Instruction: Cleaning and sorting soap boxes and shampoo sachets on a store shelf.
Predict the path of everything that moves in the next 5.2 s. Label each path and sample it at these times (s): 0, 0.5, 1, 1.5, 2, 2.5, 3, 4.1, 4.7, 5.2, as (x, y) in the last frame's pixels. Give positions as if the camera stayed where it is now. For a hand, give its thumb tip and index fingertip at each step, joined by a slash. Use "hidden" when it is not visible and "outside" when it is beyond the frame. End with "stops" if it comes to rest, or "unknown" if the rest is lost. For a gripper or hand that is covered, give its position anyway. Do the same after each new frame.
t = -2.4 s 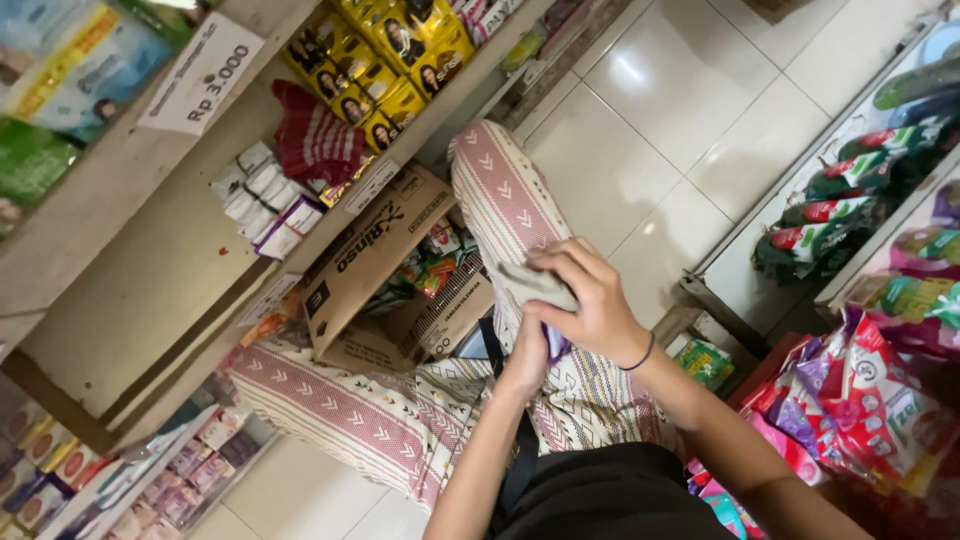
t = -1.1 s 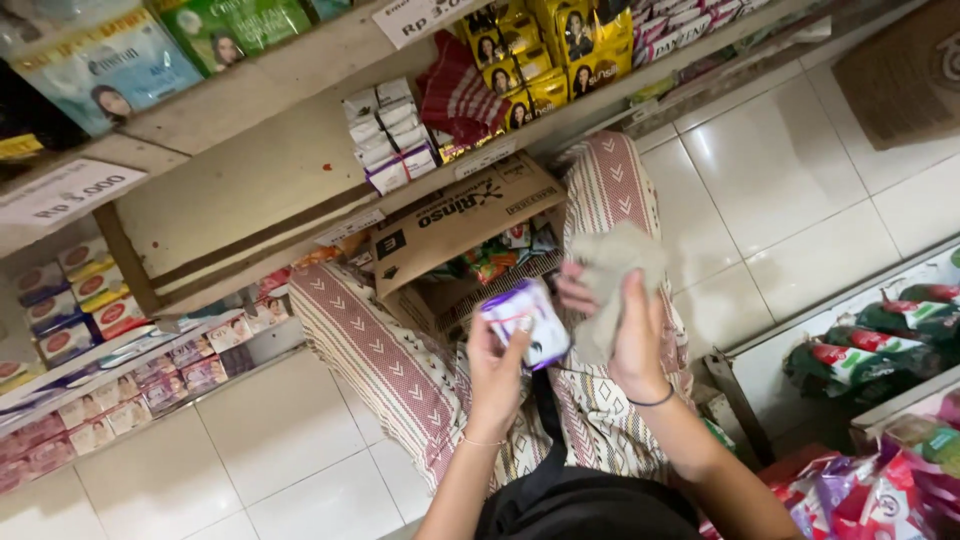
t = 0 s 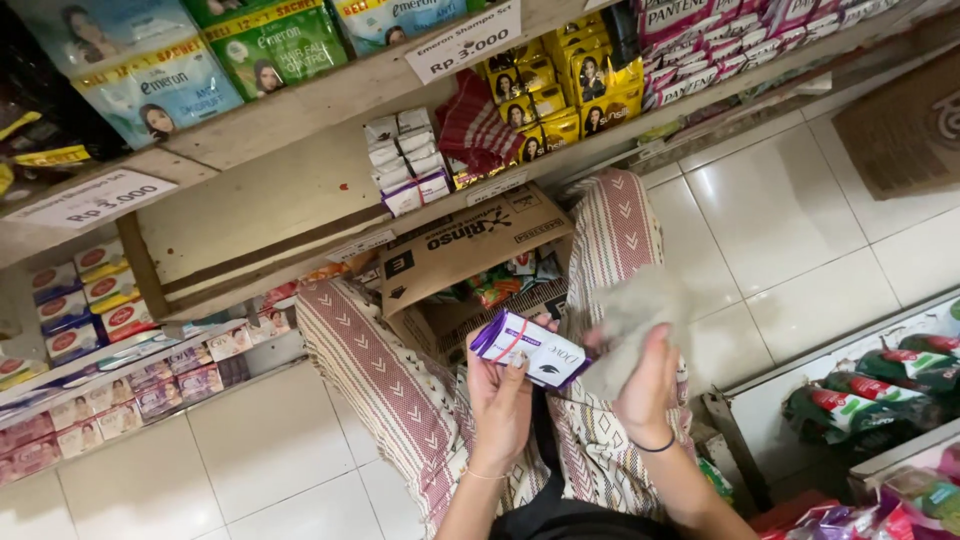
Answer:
purple and white Dove sachet bundle: (531, 348) (508, 352) (497, 358) (525, 385) (474, 355) (487, 396) (438, 347) hidden (404, 358) (408, 352)
grey-beige cloth: (633, 322) (532, 334) (562, 383) (498, 330) (480, 399) (438, 350) (529, 229) (446, 142) stops
red striped cloth: (477, 126) (477, 126) (477, 126) (477, 126) (477, 126) (477, 126) (477, 126) (376, 360) (407, 339) (461, 440)
left hand: (525, 355)/(511, 326) (532, 355)/(516, 331) (483, 350)/(482, 335) (500, 363)/(516, 345) (447, 361)/(481, 348) (441, 349)/(472, 326) (397, 329)/(445, 301) (392, 346)/(415, 325) (381, 348)/(412, 317) (372, 340)/(399, 304)
right hand: (656, 324)/(621, 308) (536, 376)/(528, 323) (584, 417)/(566, 363) (517, 370)/(501, 326) (519, 424)/(494, 389) (479, 388)/(454, 361) (562, 240)/(549, 218) (388, 393)/(349, 342) (413, 364)/(391, 329) (457, 452)/(441, 422)

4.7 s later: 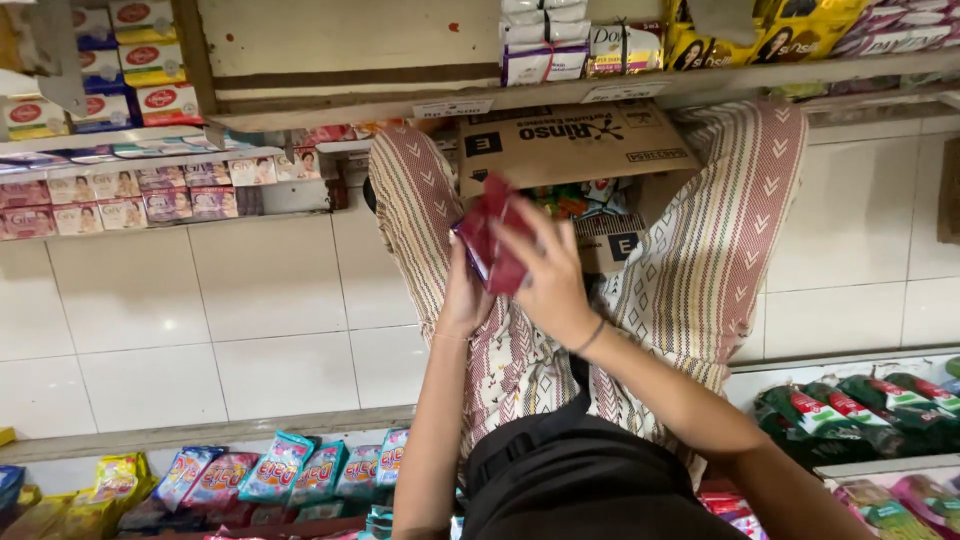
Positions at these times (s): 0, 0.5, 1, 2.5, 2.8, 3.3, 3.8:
purple and white Dove sachet bundle: (471, 255) (488, 250) (484, 252) (492, 249) stops
red striped cloth: (498, 237) (523, 355) (530, 314) stops
right hand: (496, 266)/(495, 221) (519, 366)/(516, 333) (532, 298)/(515, 231) (529, 304)/(525, 233) (525, 300)/(525, 236) (512, 301)/(530, 229) (514, 290)/(524, 235)

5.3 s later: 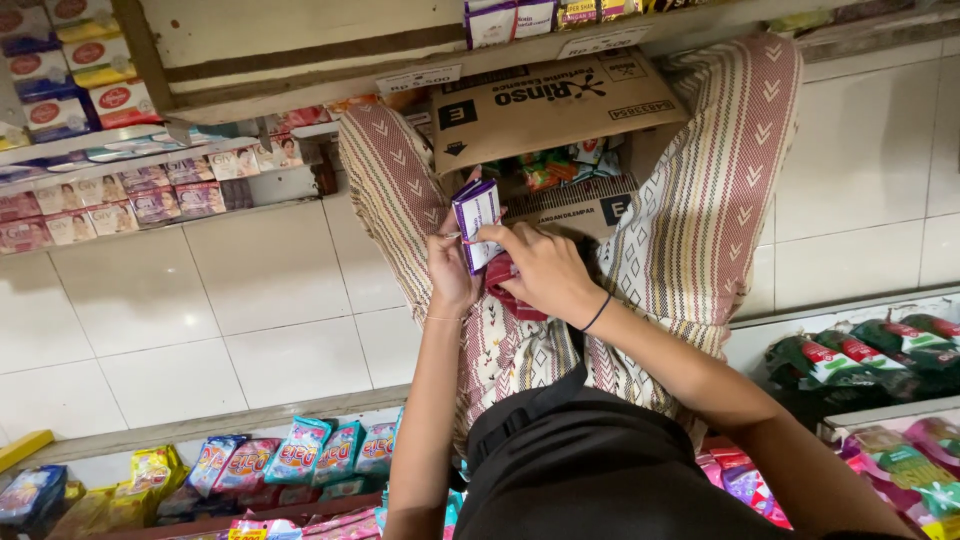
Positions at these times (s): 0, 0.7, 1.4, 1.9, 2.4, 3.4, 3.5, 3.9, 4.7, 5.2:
purple and white Dove sachet bundle: (478, 225) (484, 218) (448, 204) (450, 205) (453, 206) (467, 210) (463, 203) (475, 210) (466, 193) (463, 233)
red striped cloth: (510, 289) (555, 269) (497, 254) (494, 240) (501, 238) (511, 219) (501, 254) (524, 283) (508, 214) (501, 211)
left hand: (453, 230)/(475, 181) (490, 232)/(471, 179) (457, 210)/(484, 188) (450, 206)/(483, 177) (451, 206)/(491, 179) (429, 203)/(484, 178) (432, 202)/(489, 175) (470, 214)/(486, 207) (468, 203)/(476, 185) (436, 204)/(487, 191)
right hand: (505, 278)/(487, 229) (566, 228)/(563, 201) (482, 303)/(489, 225) (489, 275)/(485, 239) (493, 275)/(493, 240) (494, 248)/(493, 216) (496, 277)/(493, 241) (521, 328)/(516, 276) (494, 252)/(501, 215) (482, 243)/(485, 182)

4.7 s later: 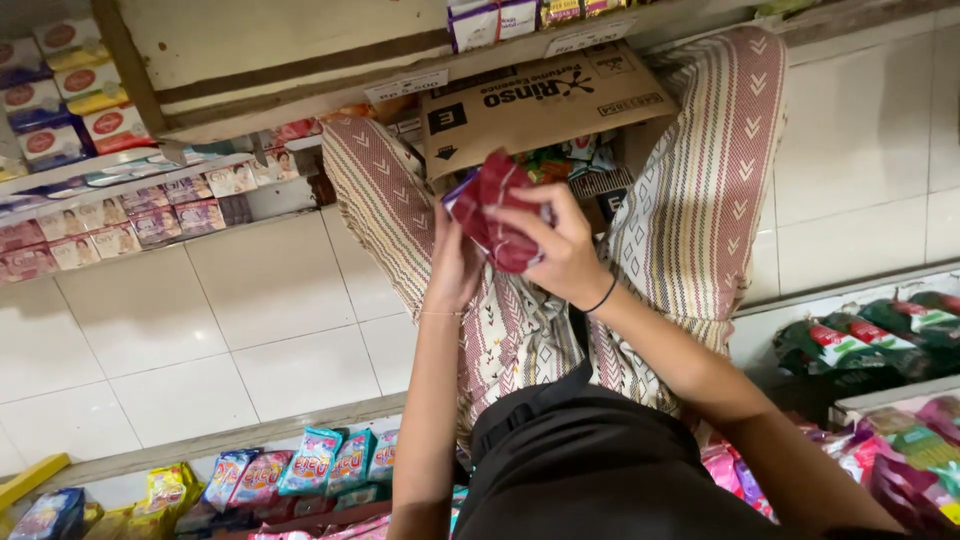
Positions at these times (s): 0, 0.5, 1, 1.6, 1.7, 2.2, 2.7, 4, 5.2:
purple and white Dove sachet bundle: (458, 195) (457, 235) (465, 203) (454, 210) (451, 206) (457, 217) hidden (438, 200) hidden
red striped cloth: (497, 213) (490, 211) (465, 254) (489, 255) (481, 258) (504, 271) (500, 243) (464, 247) (448, 231)
left hand: (459, 205)/(467, 187) (428, 207)/(479, 192) (441, 214)/(478, 207) (421, 203)/(499, 182) (425, 202)/(482, 198) (429, 203)/(464, 186) (529, 249)/(521, 222) (428, 204)/(479, 197) (455, 209)/(475, 172)
right hand: (485, 252)/(489, 214) (474, 244)/(472, 183) (467, 290)/(446, 245) (479, 293)/(469, 239) (475, 297)/(456, 251) (496, 306)/(478, 261) (499, 271)/(486, 240) (476, 277)/(460, 254) (441, 282)/(455, 205)

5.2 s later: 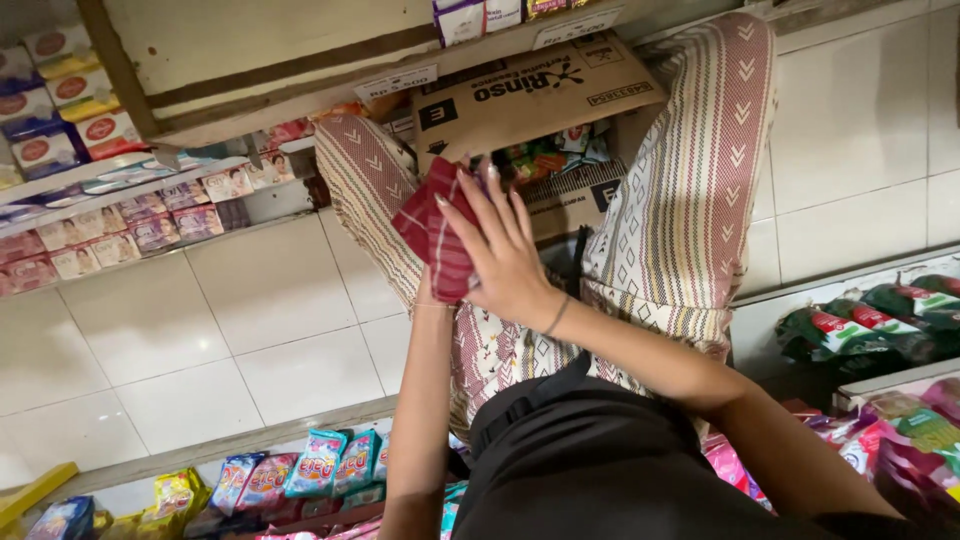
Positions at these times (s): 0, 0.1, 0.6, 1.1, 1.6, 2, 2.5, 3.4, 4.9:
purple and white Dove sachet bundle: hidden hidden (459, 254) (426, 208) (427, 200) (449, 215) (464, 209) hidden (440, 205)
red striped cloth: (438, 228) (429, 220) (455, 194) (456, 186) (454, 181) (481, 178) (509, 186) (460, 208) (491, 219)
left hand: (446, 206)/(465, 169) (451, 212)/(456, 175) (430, 206)/(454, 185) (404, 204)/(455, 176) (401, 206)/(451, 175) (413, 194)/(433, 147) (433, 189)/(466, 177) (460, 188)/(470, 176) (411, 199)/(442, 144)
right hand: (433, 280)/(444, 202) (432, 260)/(439, 185) (454, 213)/(476, 164) (436, 230)/(484, 153) (435, 212)/(475, 150) (461, 206)/(490, 143) (484, 210)/(517, 147) (447, 238)/(473, 165) (471, 246)/(496, 179)

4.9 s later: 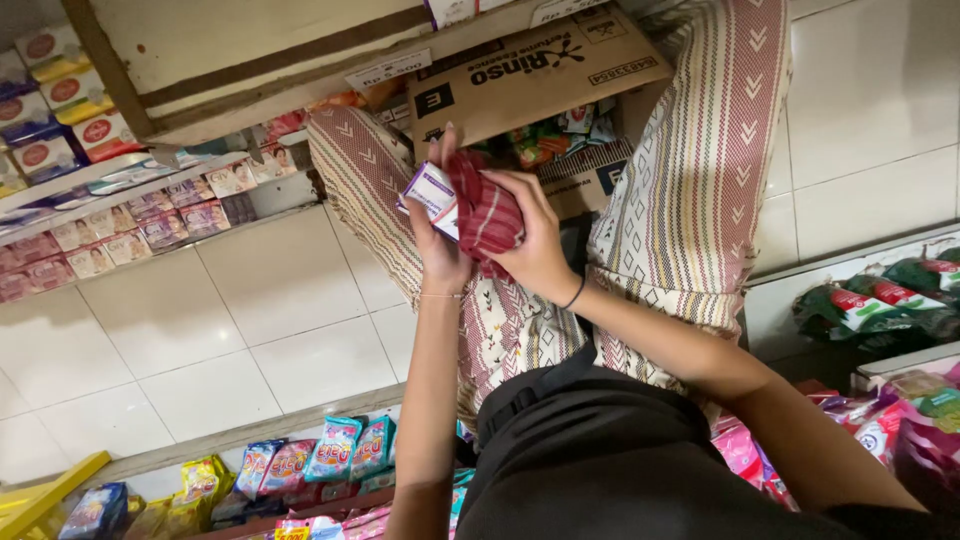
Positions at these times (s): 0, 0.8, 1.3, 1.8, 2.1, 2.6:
purple and white Dove sachet bundle: (435, 201) (453, 197) (462, 193) (439, 190) (447, 186) (471, 181)
red striped cloth: (486, 213) (521, 203) (517, 223) (517, 223) (493, 235) (525, 209)
left hand: (404, 196)/(435, 137) (432, 184)/(438, 140) (457, 189)/(457, 144) (420, 188)/(444, 151) (437, 191)/(472, 170) (471, 189)/(466, 160)
right hand: (467, 242)/(489, 172) (493, 214)/(494, 183) (485, 231)/(492, 205) (489, 225)/(517, 192) (483, 244)/(477, 202) (506, 214)/(518, 176)

